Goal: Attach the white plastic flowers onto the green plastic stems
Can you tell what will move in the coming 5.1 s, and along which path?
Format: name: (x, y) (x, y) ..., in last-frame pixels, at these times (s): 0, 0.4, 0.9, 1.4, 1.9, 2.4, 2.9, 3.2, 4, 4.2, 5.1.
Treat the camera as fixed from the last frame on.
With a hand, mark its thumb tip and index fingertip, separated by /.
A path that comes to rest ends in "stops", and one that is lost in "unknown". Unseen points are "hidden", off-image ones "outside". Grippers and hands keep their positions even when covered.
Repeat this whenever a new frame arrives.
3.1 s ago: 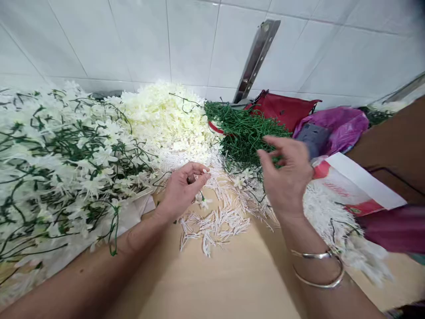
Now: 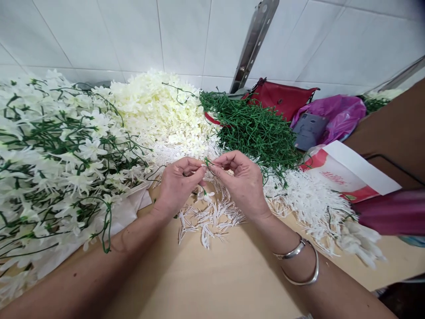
green stem with white flowers: (201, 184) (202, 183) (200, 179) (201, 176) (201, 173) (199, 173) (204, 175) (206, 176) (204, 175) (200, 175) (208, 174)
small white plastic flower: hidden hidden hidden (232, 151) (220, 161) (223, 165) (229, 173) (223, 177) (225, 175) (224, 176) hidden
left hand: (210, 169)/(204, 169) (206, 163)/(199, 165) (204, 161)/(195, 163) (205, 163)/(200, 167) (202, 164)/(198, 166) (201, 162)/(197, 164) (205, 163)/(205, 167) (207, 166)/(210, 169) (208, 164)/(207, 166) (205, 162)/(201, 164) (211, 168)/(211, 170)
right hand: (212, 165)/(216, 164) (227, 157)/(228, 157) (211, 176)/(205, 177) (228, 152)/(228, 153) (221, 159)/(213, 159) (213, 164)/(220, 164) (215, 167)/(217, 170) (211, 169)/(210, 178) (211, 167)/(212, 171) (208, 168)/(208, 172) (213, 165)/(215, 171)

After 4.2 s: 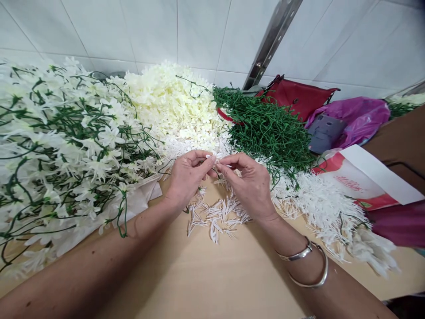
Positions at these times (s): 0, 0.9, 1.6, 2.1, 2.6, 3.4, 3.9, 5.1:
green stem with white flowers: (212, 170) (220, 170) (204, 166) hidden hidden hidden hidden hidden
forked green plastic stem: hidden hidden (183, 208) (183, 208) (183, 208) (188, 206) hidden (218, 161)
small white plastic flower: (237, 173) hidden (253, 145) (249, 146) (242, 149) (238, 152) (235, 153) (229, 162)
left hand: (217, 158)/(214, 160) (224, 164)/(223, 166) (211, 112)/(213, 138) unknown
right hand: (221, 164)/(221, 168) (226, 161)/(228, 167) (249, 145)/(256, 151) (246, 147)/(254, 153) (239, 150)/(246, 156) (236, 155)/(241, 158) (234, 155)/(239, 159) (230, 162)/(230, 161)

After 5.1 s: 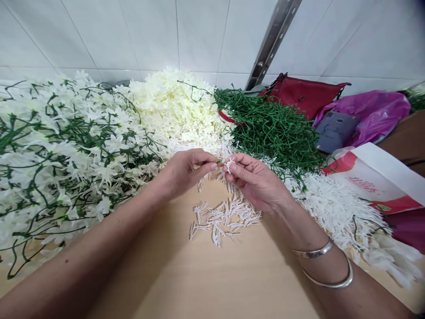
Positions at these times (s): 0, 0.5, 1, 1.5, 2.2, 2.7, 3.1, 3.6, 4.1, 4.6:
forked green plastic stem: (218, 164) (222, 163) (224, 168) (223, 172) (218, 175) (220, 178) (219, 166) (216, 164) (208, 165) (220, 183)
small white plastic flower: (228, 165) (233, 162) (231, 167) (228, 171) (221, 174) (222, 177) (232, 165) (220, 164) (210, 164) hidden
left hand: (215, 166)/(218, 170) (220, 167)/(225, 167) (221, 170)/(228, 172) (221, 174)/(222, 179) (219, 177)/(215, 186) (222, 180)/(217, 189) (217, 168)/(211, 179) (214, 166)/(214, 173) (207, 162)/(208, 172) (226, 182)/(225, 186)
right hand: (229, 165)/(230, 164) (231, 161)/(233, 166) (229, 168)/(233, 174) (227, 170)/(232, 176) (220, 172)/(225, 179) (219, 175)/(228, 180) (237, 155)/(237, 163) (220, 168)/(218, 164) (212, 175)/(206, 165) (245, 155)/(242, 155)

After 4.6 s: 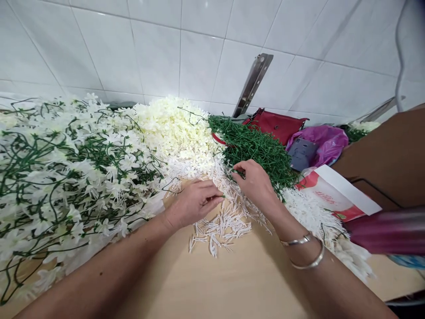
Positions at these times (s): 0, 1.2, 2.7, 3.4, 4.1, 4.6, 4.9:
forked green plastic stem: (216, 198) (206, 186) (199, 169) (196, 165) (203, 159) (218, 166) (219, 168)
branched green plastic stem: hidden (231, 197) (221, 225) stops
white plastic blossom: hidden hidden hidden hidden (208, 169) (229, 176) (228, 179)
left hand: (221, 197)/(221, 200) (219, 182)/(203, 189) (218, 177)/(205, 175) (199, 167)/(202, 166) (211, 160)/(207, 166) (231, 174)/(224, 172) (230, 174)/(225, 175)
right hand: (235, 173)/(233, 172) (225, 183)/(229, 186) (231, 178)/(228, 174) (236, 173)/(235, 172) (232, 175)/(233, 172) (231, 176)/(230, 175) (229, 178)/(229, 179)

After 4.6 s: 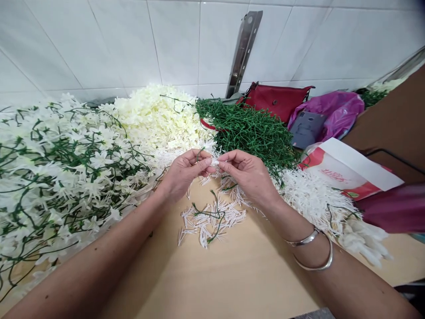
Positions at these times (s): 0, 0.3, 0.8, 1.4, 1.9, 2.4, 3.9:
forked green plastic stem: (201, 154) (203, 156) (203, 157) (209, 158) (205, 160) (190, 157) (210, 173)
left hand: (215, 161)/(209, 160) (215, 161)/(210, 162) (215, 161)/(212, 164) (218, 166)/(216, 166) (218, 170)/(214, 170) (175, 127)/(178, 164) (211, 159)/(209, 167)

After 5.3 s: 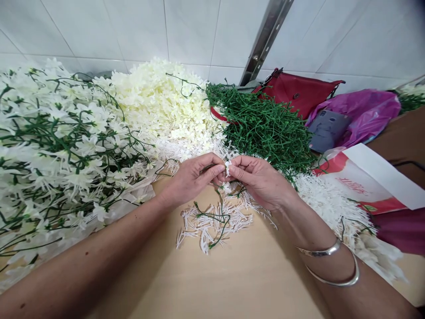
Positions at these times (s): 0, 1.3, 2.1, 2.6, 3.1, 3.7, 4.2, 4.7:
white plastic blossom: (228, 167) (228, 166) (240, 144) hidden hidden hidden hidden hidden
left hand: (225, 168)/(223, 175) (222, 165)/(221, 174) (193, 140)/(203, 146) (206, 156)/(209, 156) (207, 157)/(210, 156) (218, 162)/(228, 154) (218, 160)/(217, 159) (225, 163)/(220, 161)
right hand: (226, 167)/(230, 174) (226, 165)/(229, 167) (232, 141)/(241, 146) (164, 112)/(168, 113) (242, 168)/(237, 169) (225, 160)/(226, 164) (222, 159)/(224, 166) (221, 160)/(226, 162)

